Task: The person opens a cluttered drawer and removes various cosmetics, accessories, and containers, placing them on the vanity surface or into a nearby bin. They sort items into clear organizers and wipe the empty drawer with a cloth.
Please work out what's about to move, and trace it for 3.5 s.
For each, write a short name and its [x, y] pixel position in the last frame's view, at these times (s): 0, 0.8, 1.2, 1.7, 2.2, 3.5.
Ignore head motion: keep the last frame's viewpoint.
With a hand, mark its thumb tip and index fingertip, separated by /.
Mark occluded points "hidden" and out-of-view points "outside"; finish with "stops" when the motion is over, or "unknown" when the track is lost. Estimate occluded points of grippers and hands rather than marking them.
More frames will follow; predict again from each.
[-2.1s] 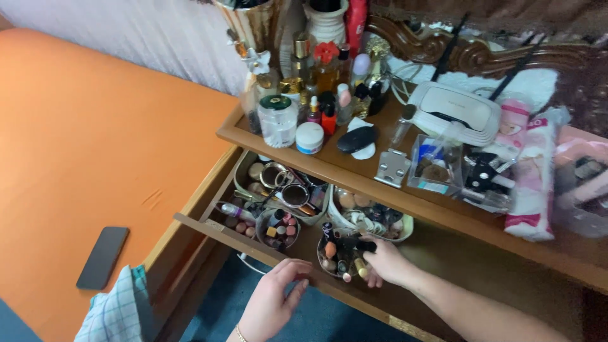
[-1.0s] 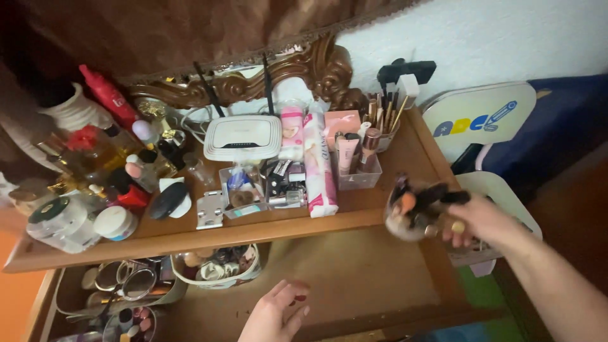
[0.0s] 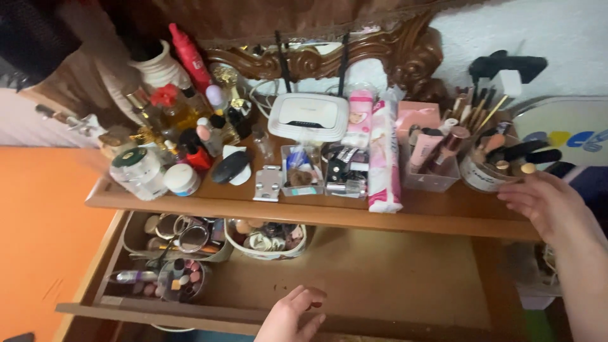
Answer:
white floral makeup bag: [267, 238] [267, 238] [276, 244] [305, 262] [329, 265] [381, 277]
left hand: [320, 316]/[323, 303] [292, 334]/[294, 324] [272, 330]/[273, 318] [251, 250]/[250, 235] [280, 227]/[276, 225] [367, 320]/[372, 306]
right hand: [523, 176]/[513, 177] [313, 259]/[300, 241] [324, 265]/[327, 267] [359, 291]/[368, 293] [388, 284]/[396, 281] [453, 281]/[449, 280]

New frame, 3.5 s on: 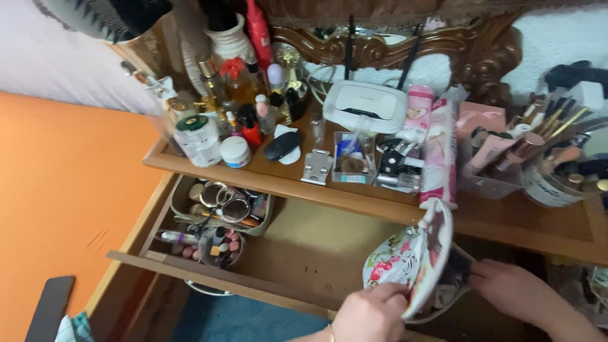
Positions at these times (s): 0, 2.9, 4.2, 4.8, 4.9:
white floral makeup bag: [418, 274] outside outside outside outside
left hand: [400, 313]/[405, 301] outside outside outside/[471, 341] outside/[472, 339]
right hand: [484, 294]/[479, 292] outside outside outside outside

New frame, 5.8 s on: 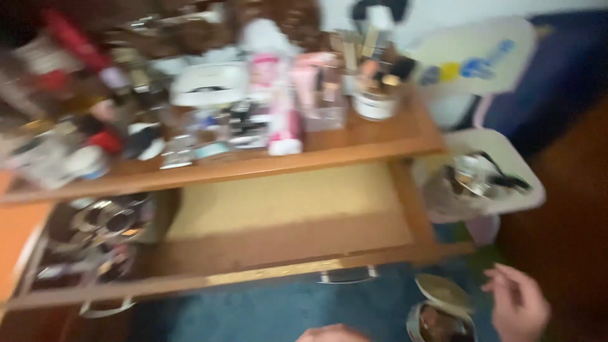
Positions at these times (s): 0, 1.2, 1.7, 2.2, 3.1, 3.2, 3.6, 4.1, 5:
round clear tub of lipsticks: [114, 260] [98, 263] [119, 261] [113, 259] [336, 181] [359, 157] [396, 122] [395, 112] hidden
left hand: outside/[372, 338] [34, 280]/[34, 275] [112, 253]/[112, 249] [108, 230]/[109, 229] [223, 244]/[225, 239] [235, 248]/[238, 242] [245, 255]/[247, 248] [240, 259]/[242, 252] [45, 324]/[56, 315]
right hand: [501, 276]/[499, 267] [148, 257]/[161, 243] [166, 250]/[168, 242] [168, 242]/[162, 238] [381, 176]/[375, 160] [405, 157]/[399, 142] [438, 112]/[428, 114] [428, 104]/[419, 109] [205, 239]/[202, 238]

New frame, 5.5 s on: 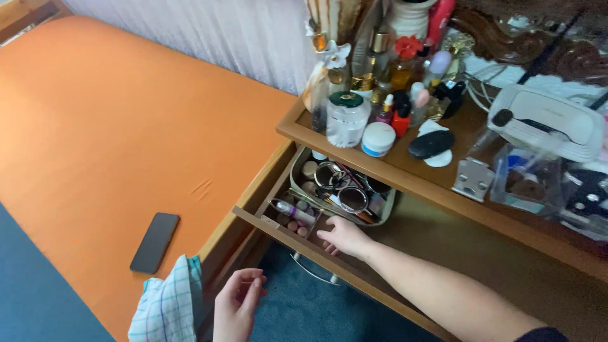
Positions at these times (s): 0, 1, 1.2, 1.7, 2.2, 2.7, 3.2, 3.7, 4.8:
clear rectangular box of lip products with purple tube: [295, 215] [326, 232] [344, 239] [450, 278] outside outside outside outside outside
beige zippered makeup bag: [342, 189] [342, 189] [342, 189] [342, 189] [342, 189] [342, 189] [342, 189] [342, 189] [383, 211]
left hand: [260, 281]/[264, 276] [280, 281]/[283, 275] [290, 281]/[294, 275] [354, 287]/[355, 283] [416, 309]/[418, 307] [384, 298]/[384, 296] [357, 283]/[358, 281] [288, 212]/[291, 208] [335, 192]/[333, 191]
right hand: [318, 233]/[325, 221] [347, 239]/[342, 237] [368, 246]/[361, 246] [479, 283]/[465, 281] outside outside outside [521, 301]/[510, 281] [432, 217]/[435, 221]

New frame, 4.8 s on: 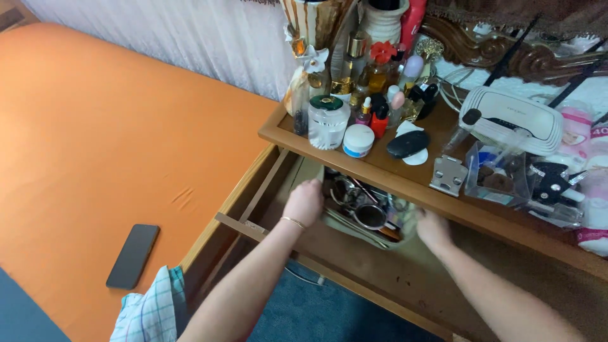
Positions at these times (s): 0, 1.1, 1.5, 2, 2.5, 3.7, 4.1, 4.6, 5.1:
beige zippered makeup bag: [366, 211] [448, 257] [444, 243] [444, 243] [444, 243] [442, 250] [451, 255] stops
small rectangular eyeshadow palette: hidden [340, 204] [340, 204] [338, 206] [428, 258] [404, 238] hidden hidden hidden
round green powder compact: hidden [315, 200] [315, 200] [315, 200] [315, 200] [341, 200] [458, 254] [476, 261] [504, 273]
left hand: [318, 195]/[317, 194] [299, 188]/[305, 189] [297, 180]/[298, 176] [300, 178]/[299, 184] [298, 186]/[301, 187] [339, 210]/[331, 189] [421, 270]/[426, 229] [417, 237]/[426, 236] [403, 224]/[400, 221]
right hand: [413, 215]/[416, 218] [496, 272]/[509, 275] [366, 236]/[364, 218] [343, 224]/[340, 193] [426, 283]/[424, 233] [469, 283]/[473, 242] [512, 310]/[512, 278] [515, 313]/[515, 283] [526, 280]/[527, 270]

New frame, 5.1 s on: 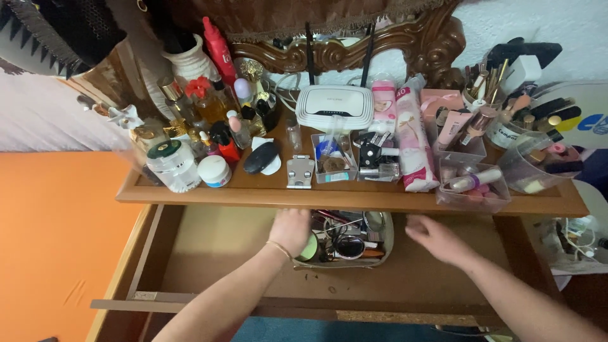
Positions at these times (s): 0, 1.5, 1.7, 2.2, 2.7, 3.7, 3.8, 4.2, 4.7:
beige zippered makeup bag: [342, 237] [337, 238] [339, 238] [346, 259] [357, 264] [354, 260] [356, 258] [381, 258] [537, 310]
left hand: [306, 225]/[304, 223] [298, 221]/[300, 222] [306, 223]/[303, 226] [308, 250]/[303, 253] [307, 268]/[291, 265] [301, 258]/[302, 262] [301, 252]/[302, 255] [316, 264]/[321, 275] [421, 295]/[412, 319]
right hand: [408, 232]/[411, 222] [380, 196]/[396, 191] [379, 211]/[395, 209] [387, 239]/[387, 233] [396, 266]/[403, 250] [408, 261]/[394, 247] [411, 262]/[396, 249] [434, 249]/[425, 228] [606, 308]/[602, 260]

